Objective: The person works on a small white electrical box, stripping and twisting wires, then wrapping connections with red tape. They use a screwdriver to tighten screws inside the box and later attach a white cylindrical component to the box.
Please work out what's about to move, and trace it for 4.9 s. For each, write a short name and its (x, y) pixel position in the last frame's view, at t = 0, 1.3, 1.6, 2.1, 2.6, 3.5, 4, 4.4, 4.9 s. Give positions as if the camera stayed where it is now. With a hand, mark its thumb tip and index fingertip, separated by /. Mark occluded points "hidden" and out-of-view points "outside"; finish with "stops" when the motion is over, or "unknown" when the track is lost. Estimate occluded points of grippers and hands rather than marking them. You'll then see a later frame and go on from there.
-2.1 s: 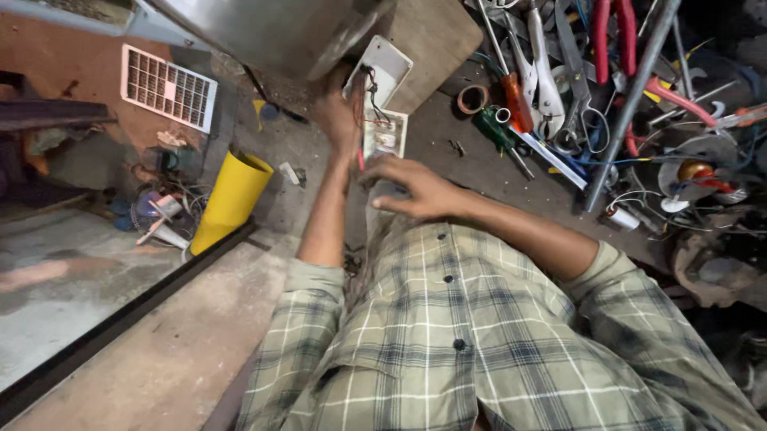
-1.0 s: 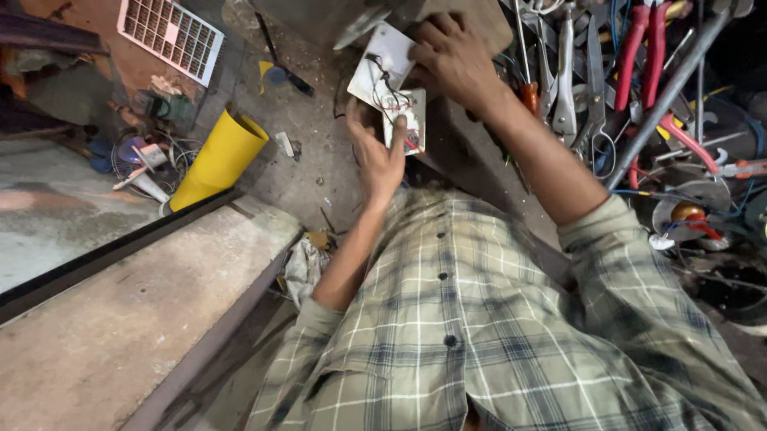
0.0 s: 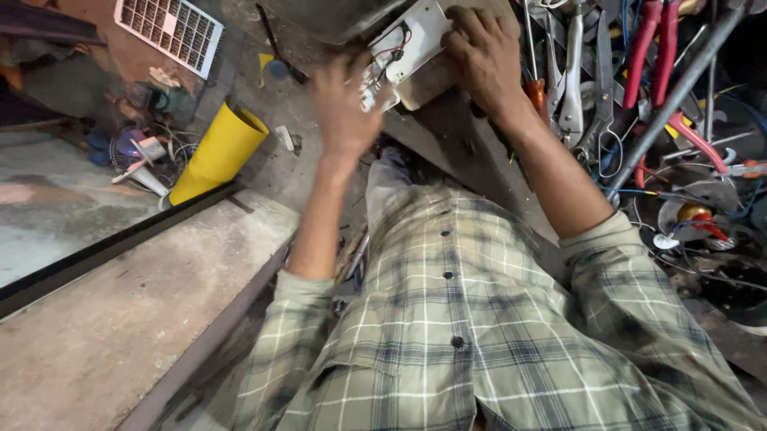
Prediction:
white plastic electrical box base: (411, 40) (412, 44) (415, 52) (412, 52) (425, 58) (431, 59) (423, 58) stops
white switch cover plate with wires: (372, 90) (368, 84) (370, 88) (364, 85) (323, 81) (331, 87) (343, 84) stops
left hand: (378, 92)/(359, 54) (400, 86)/(373, 40) (399, 91)/(369, 44) (391, 93)/(364, 44) (408, 99)/(382, 44) (415, 104)/(391, 49) (425, 106)/(403, 48) (422, 110)/(403, 57) (423, 111)/(403, 56)
right hand: (449, 56)/(450, 44) (446, 62)/(453, 48) (476, 90)/(475, 70) (470, 158)/(470, 146) (462, 99)/(467, 91) (449, 84)/(443, 72) (455, 82)/(427, 85) (454, 82)/(429, 76) (452, 90)/(425, 84)

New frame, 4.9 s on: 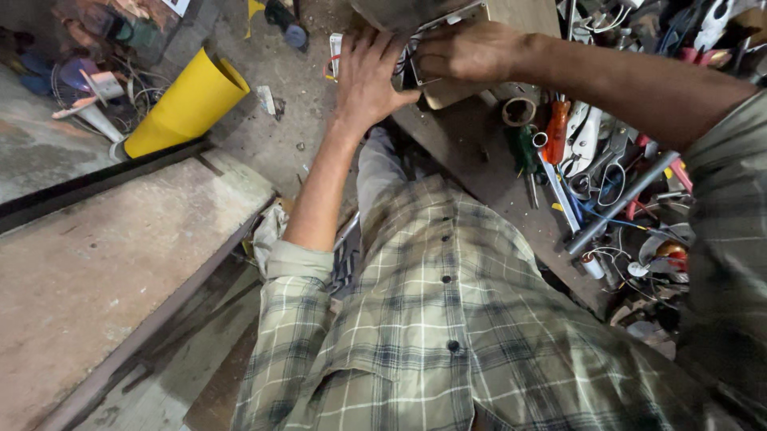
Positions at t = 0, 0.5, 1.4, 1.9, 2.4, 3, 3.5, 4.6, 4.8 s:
white plastic electrical box base: (425, 36) (418, 51) (418, 58) (412, 55) (413, 55) (409, 53) (410, 47) (462, 8) (467, 14)
white switch cover plate with wires: (336, 54) (338, 56) (336, 59) (333, 53) (333, 54) (329, 53) (330, 53) (344, 33) (351, 37)
left hand: (415, 93)/(404, 31) (420, 93)/(405, 34) (420, 94)/(401, 40) (416, 90)/(401, 32) (414, 89)/(398, 36) (411, 89)/(394, 35) (413, 88)/(397, 35) (426, 70)/(414, 5) (434, 67)/(422, 6)
right hand: (448, 77)/(421, 65) (446, 78)/(420, 72) (445, 83)/(421, 73) (436, 77)/(409, 76) (449, 70)/(409, 71) (439, 79)/(404, 84) (437, 68)/(422, 58) (428, 51)/(436, 38) (435, 52)/(447, 46)

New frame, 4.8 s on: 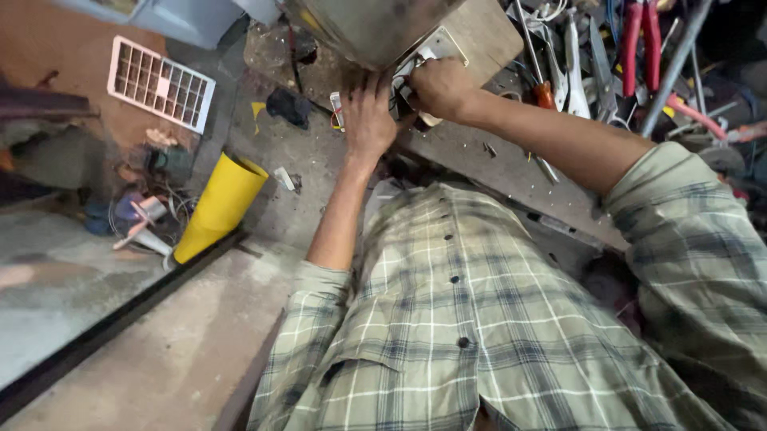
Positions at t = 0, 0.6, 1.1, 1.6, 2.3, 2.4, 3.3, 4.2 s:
white plastic electrical box base: (429, 60) (438, 64) (437, 81) (432, 113) (432, 104) (433, 106) (428, 108) (432, 82)
white switch cover plate with wires: (338, 110) (348, 109) (348, 117) (338, 136) (338, 134) (338, 136) (345, 127) (360, 112)
left hand: (416, 110)/(389, 67) (426, 115)/(400, 69) (423, 124)/(405, 79) (415, 148)/(395, 106) (419, 141)/(395, 104) (418, 142)/(395, 104) (422, 141)/(400, 102) (432, 120)/(414, 67)
right hand: (412, 98)/(421, 90) (425, 101)/(425, 92) (468, 75)/(474, 66) (449, 142)/(452, 126) (461, 101)/(465, 90) (461, 104)/(464, 92) (450, 79)/(456, 67) (449, 64)/(446, 48)

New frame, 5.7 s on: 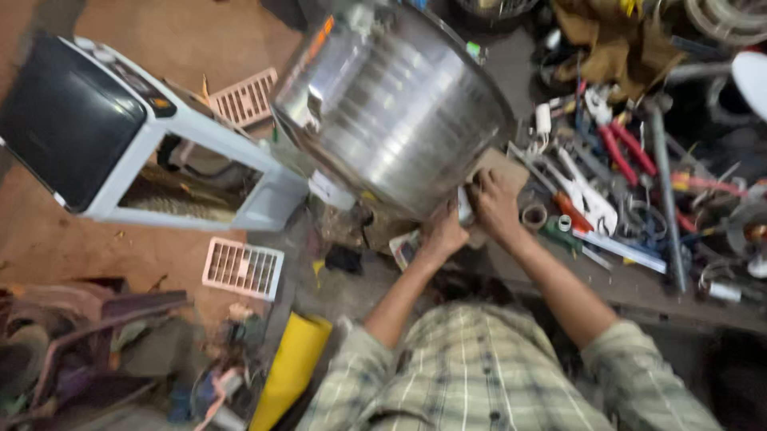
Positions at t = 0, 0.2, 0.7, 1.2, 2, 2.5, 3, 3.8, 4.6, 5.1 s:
long orange-handled screwdriver: (561, 199) (561, 199) (561, 199) (561, 199) (561, 199) (561, 199) (561, 199) (561, 199) (659, 189) (590, 194)
right hand: (471, 198)/(468, 185) (469, 196)/(462, 183) (465, 197)/(459, 183) (465, 194)/(462, 181) (468, 194)/(465, 181) (465, 194)/(462, 185) (463, 193)/(462, 183) (480, 204)/(480, 189) (660, 202)/(685, 187) (605, 191)/(640, 165)

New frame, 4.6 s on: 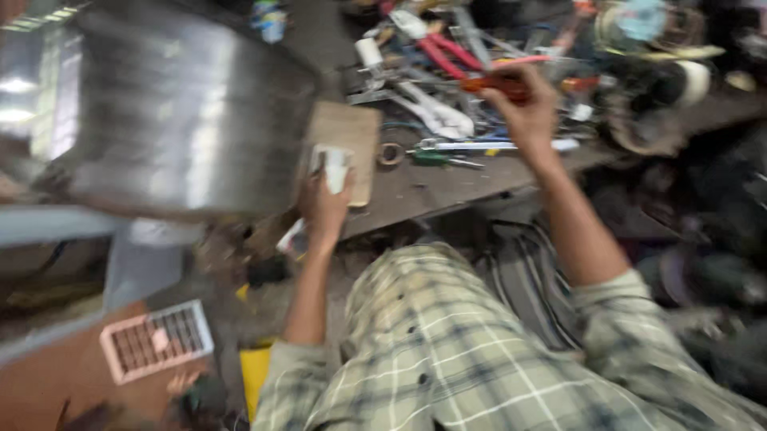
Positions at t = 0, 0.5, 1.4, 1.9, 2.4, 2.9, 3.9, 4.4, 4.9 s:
white plastic electrical box base: (332, 166) (329, 167) (331, 166) (330, 166) (303, 188) (303, 188) (303, 188) (303, 188) (305, 170)
long orange-handled screwdriver: (470, 85) (399, 117) (317, 119) (321, 109) (423, 201) (462, 170) (352, 260) (401, 156) (275, 111)
left hand: (353, 173)/(329, 157) (352, 170)/(313, 146) (352, 168)/(315, 137) (354, 167)/(316, 138) (408, 223)/(399, 216) (325, 250)/(334, 252) (231, 326)/(293, 303) (280, 256)/(290, 247) (303, 158)/(274, 141)
right hand: (485, 94)/(497, 73) (426, 107)/(438, 70) (320, 125)/(314, 98) (323, 113)/(325, 81) (450, 195)/(441, 182) (467, 192)/(443, 175) (407, 250)/(379, 232) (439, 138)/(427, 117) (272, 111)/(239, 82)

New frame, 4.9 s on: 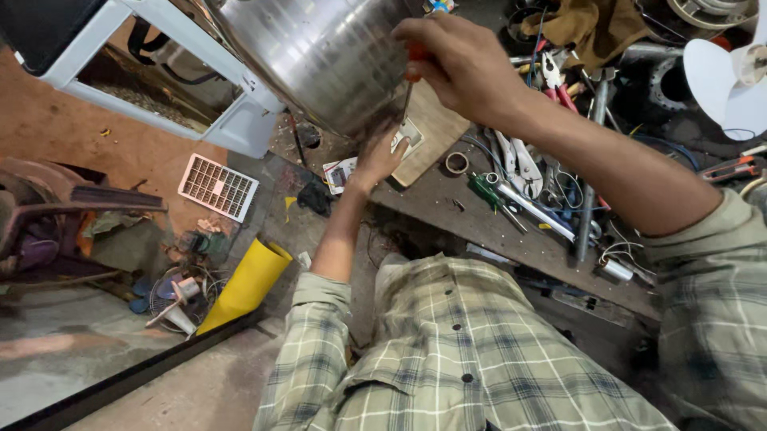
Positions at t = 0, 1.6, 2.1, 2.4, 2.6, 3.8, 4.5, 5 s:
white plastic electrical box base: (405, 139) (400, 139) (400, 140) (399, 140) (400, 140) (405, 138) (404, 145) (420, 155)
long orange-handled screwdriver: (413, 69) (395, 62) (394, 87) (392, 68) (387, 70) (385, 83) (413, 90) (438, 111)
left hand: (412, 133)/(402, 106) (424, 151)/(394, 111) (418, 155)/(391, 116) (416, 158)/(389, 121) (418, 156)/(390, 121) (411, 107)/(408, 109) (416, 170)/(384, 134) (428, 185)/(404, 153)
right hand: (412, 69)/(405, 32) (390, 61)/(374, 10) (370, 60)/(366, 33) (394, 71)/(367, 30) (379, 76)/(386, 47) (393, 85)/(364, 60) (440, 94)/(415, 60) (482, 102)/(481, 82)

